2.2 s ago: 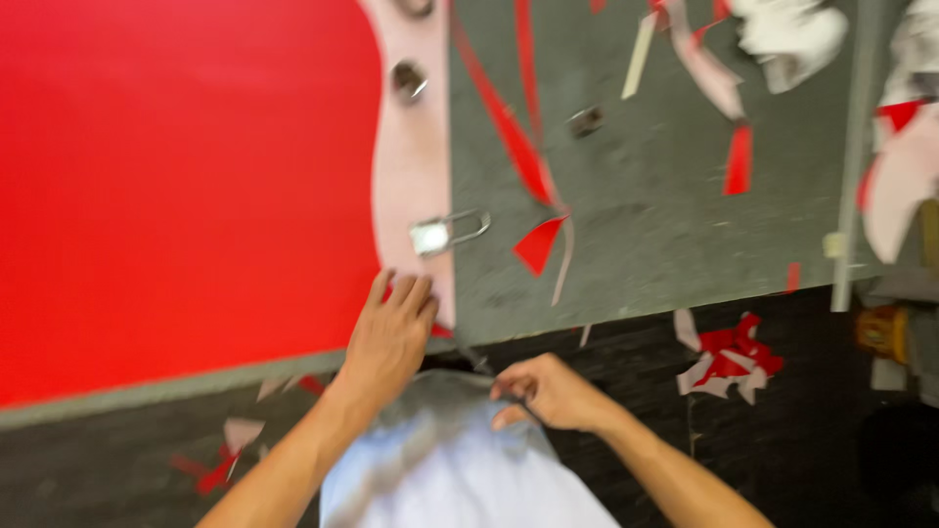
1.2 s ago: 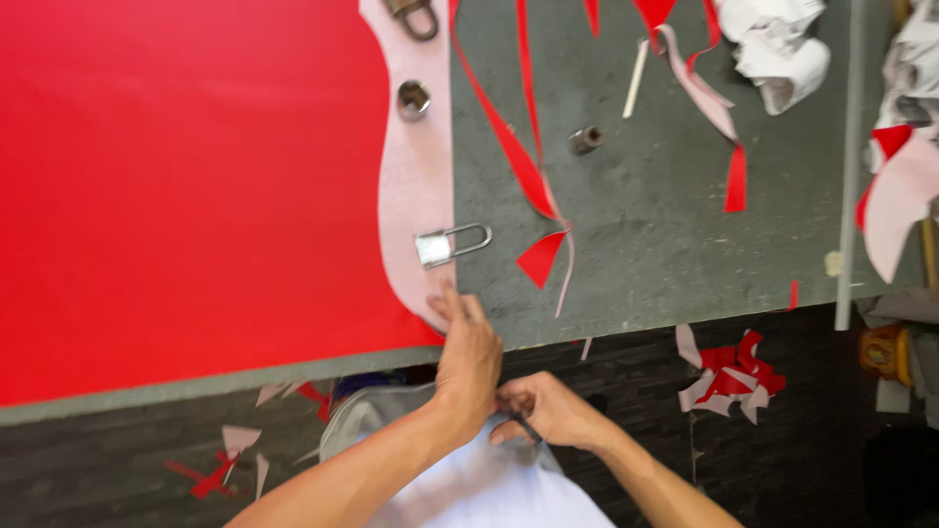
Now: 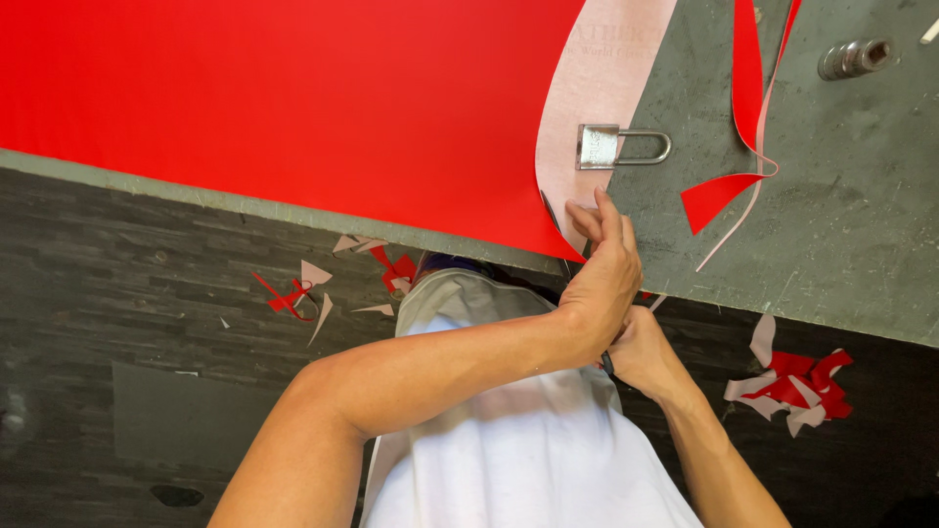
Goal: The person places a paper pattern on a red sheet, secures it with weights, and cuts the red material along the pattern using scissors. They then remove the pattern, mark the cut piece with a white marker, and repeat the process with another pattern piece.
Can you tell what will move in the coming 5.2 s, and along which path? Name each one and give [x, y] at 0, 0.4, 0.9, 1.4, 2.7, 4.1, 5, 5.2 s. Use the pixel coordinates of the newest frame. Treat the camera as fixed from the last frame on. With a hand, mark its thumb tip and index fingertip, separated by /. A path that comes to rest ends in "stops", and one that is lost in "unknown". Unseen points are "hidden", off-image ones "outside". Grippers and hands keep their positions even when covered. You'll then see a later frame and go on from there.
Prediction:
scissors with red and black handles: [603, 356] [553, 260] [528, 253] [503, 237] [511, 112] [508, 54] [511, 26] [523, 5]
left hand: [597, 306]/[584, 234] [594, 262]/[586, 209] [578, 248]/[581, 203] [578, 239]/[576, 205] [571, 210]/[573, 196] outside outside outside
right hand: [588, 350]/[595, 348] [564, 318]/[569, 288] [523, 311]/[531, 281] [489, 272]/[503, 248] [465, 205]/[477, 201] [446, 96]/[453, 98] [454, 60]/[462, 71] [464, 39]/[471, 53]

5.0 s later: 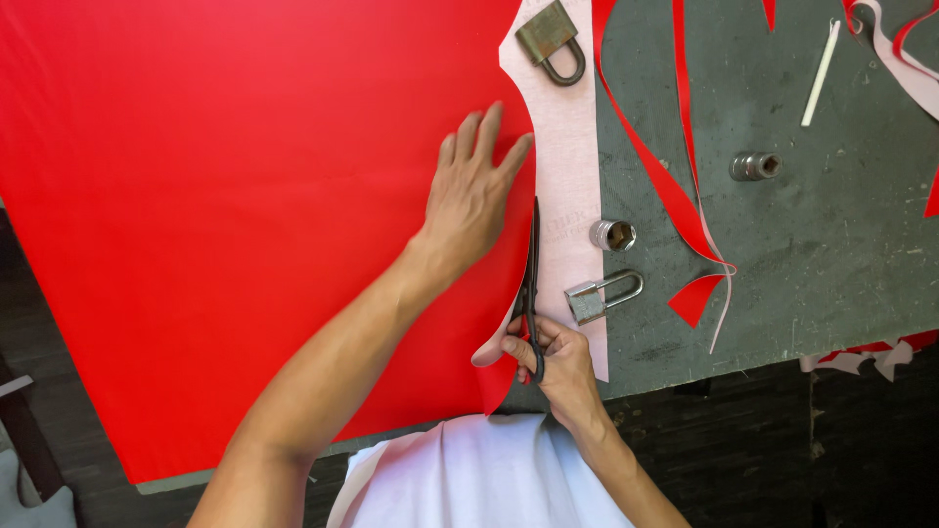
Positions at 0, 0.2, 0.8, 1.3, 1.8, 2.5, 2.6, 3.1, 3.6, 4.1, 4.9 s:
scissors with red and black handles: [531, 293] [535, 280] [550, 269] [590, 236] [610, 215] [619, 172] [618, 171] [621, 162] [622, 145] [616, 138] [608, 101]
large red sheet: [264, 220] [264, 220] [264, 220] [264, 220] [264, 220] [264, 220] [264, 220] [264, 220] [264, 220] [264, 220] [304, 208]
left hand: [485, 191]/[520, 134] [497, 163]/[545, 122] [512, 187]/[551, 132] [534, 180]/[575, 108] [544, 183]/[572, 81] [545, 163]/[574, 45] [544, 163]/[572, 45] [546, 155]/[573, 34] [551, 154]/[581, 15] [582, 134]/[542, 39] [559, 114]/[541, 118]
right hand: [503, 341]/[506, 333] [507, 328]/[509, 322] [525, 312]/[526, 310] [575, 281]/[571, 282] [603, 257]/[598, 263] [618, 213]/[617, 226] [618, 210]/[615, 223] [615, 203]/[612, 213] [619, 193]/[619, 204] [614, 178]/[612, 188] [620, 146]/[616, 150]

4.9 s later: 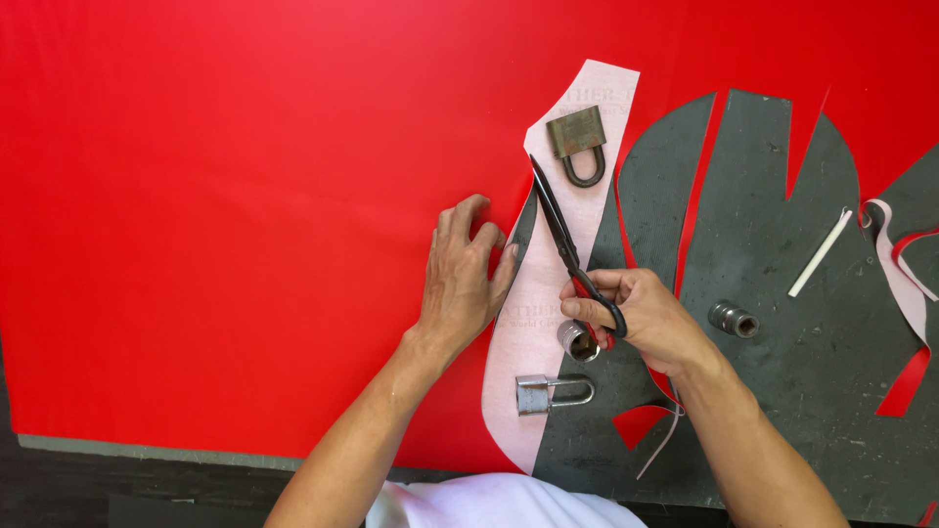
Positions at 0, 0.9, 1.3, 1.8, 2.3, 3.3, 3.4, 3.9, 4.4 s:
scissors with red and black handles: [569, 255] [555, 236] [491, 245] [454, 212] [449, 205] [425, 141] [411, 147] [377, 137] [377, 130]
large red sheet: [257, 227] [248, 215] [226, 185] [216, 153] [223, 144] [241, 100] stops
left hand: [515, 252]/[497, 249] [483, 245]/[468, 247] [412, 202]/[399, 207] [397, 187]/[383, 194] [387, 175]/[378, 176] [546, 158]/[555, 113] [543, 158]/[553, 109] [522, 165]/[541, 109] [521, 159]/[536, 104]
right hand: [564, 307]/[564, 303] [551, 293]/[556, 282] [472, 288]/[476, 296] [415, 247]/[427, 249] [411, 239]/[419, 244] [365, 207]/[370, 207] [359, 191]/[369, 204] [323, 136]/[334, 167] [332, 126]/[340, 172]

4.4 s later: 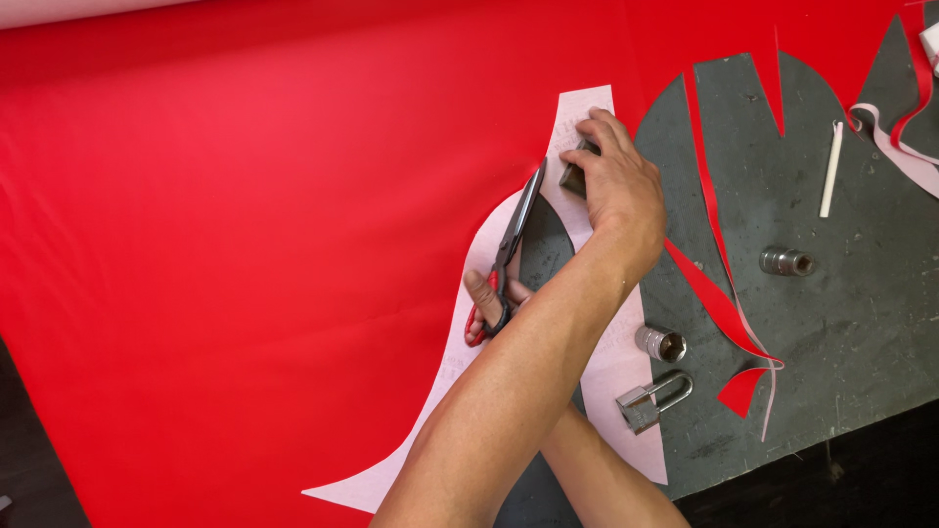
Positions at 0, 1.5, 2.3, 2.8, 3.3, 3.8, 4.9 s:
scissors with red and black handles: [505, 255] [547, 215] [585, 435] [729, 419] [800, 364] [848, 323] [864, 307]
silver padlock: [648, 403] [648, 403] [648, 403] [806, 412] [884, 355] [926, 284] [926, 284]
brass padlock: [578, 172] [578, 172] [609, 203] [754, 303] [877, 268] stops
wide chrome socket: [662, 343] [662, 343] [662, 343] [723, 358] [901, 288] stops
white marker pencil: [832, 170] [832, 170] [832, 170] [832, 170] [832, 170] [832, 170] [938, 208]
pink curved pattern piece: [619, 315] [619, 315] [619, 315] [619, 315] [619, 315] [629, 317] [717, 301]
left hand: [619, 213]/[609, 157] [624, 231]/[617, 166] [618, 256]/[642, 202] [863, 364]/[887, 318] outside [875, 520]/[856, 497] outside
right hand: [466, 271]/[480, 307] [530, 255]/[552, 282] outside/[603, 497] [839, 523]/[846, 500] outside outside outside

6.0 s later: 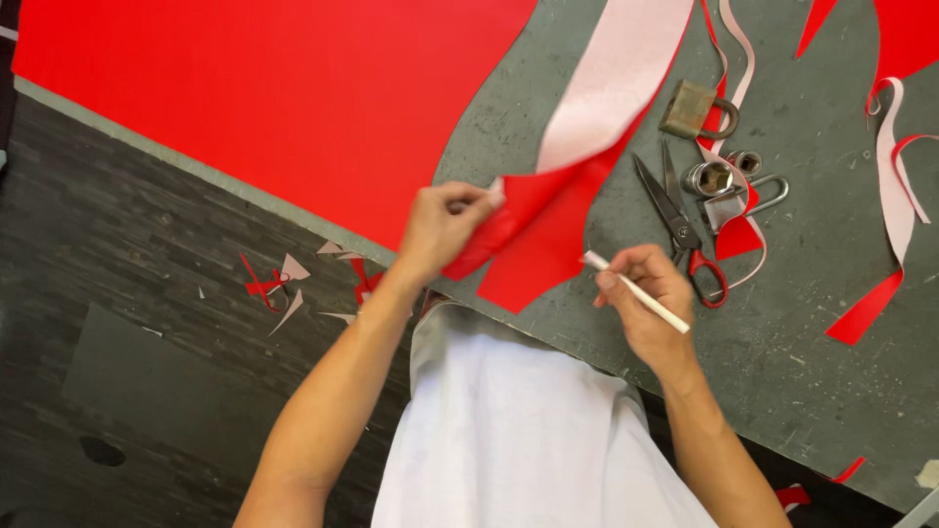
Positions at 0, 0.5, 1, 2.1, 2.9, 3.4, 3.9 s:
white marker pencil: [638, 292] [568, 305] [561, 312] [569, 242] [589, 256] [595, 303] [641, 304]
pink curved pattern piece: [605, 95] [586, 111] [587, 107] [577, 91] [581, 90] [572, 79] [521, 124]
red curved cut piece: [543, 249] [543, 249] [543, 249] [543, 249] [543, 249] [543, 249] [582, 280]
left hand: [499, 197]/[496, 195] [491, 272]/[514, 215] [481, 280]/[514, 214] [490, 280]/[519, 190] [492, 286]/[524, 196] [614, 182]/[619, 100] [575, 178]/[599, 150]
right hand: [601, 277]/[606, 267] [528, 285]/[523, 266] [512, 282]/[508, 272] [539, 212]/[537, 207] [562, 237]/[567, 239] [606, 298]/[605, 295] [754, 325]/[760, 287]

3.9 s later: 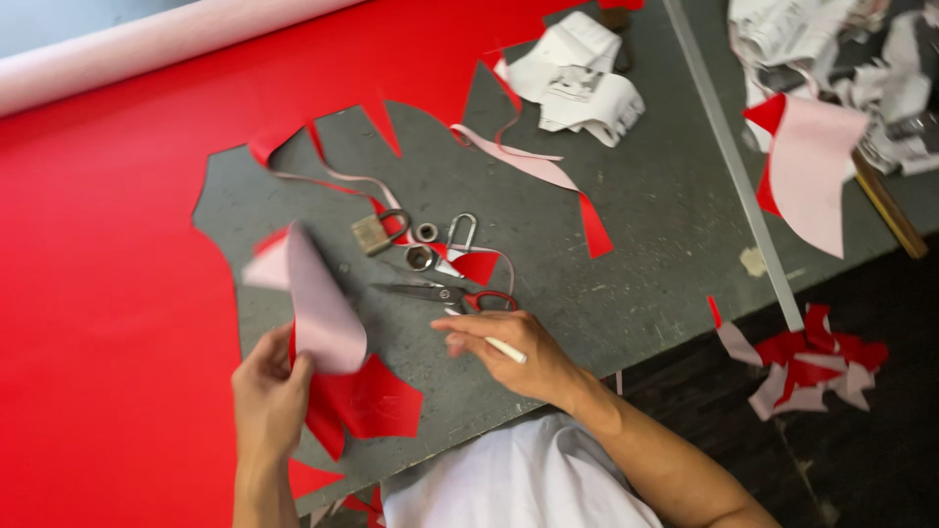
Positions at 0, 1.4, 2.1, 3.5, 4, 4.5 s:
white marker pencil: [493, 342] [875, 418] [304, 13] [539, 59] [568, 59] [370, 193]
pink curved pattern piece: [320, 311] [824, 389] hidden hidden hidden hidden
white printed paper pattern: [575, 79] [575, 79] [575, 79] [576, 64] [577, 78] [355, 162]
left hand: [306, 352]/[307, 323] [230, 361]/[226, 350] [133, 400]/[91, 396] unknown
right hand: [454, 341]/[436, 318] [864, 379]/[878, 372] [283, 47]/[271, 11] [499, 84]/[519, 38] [548, 54]/[549, 47] [325, 218]/[304, 181]

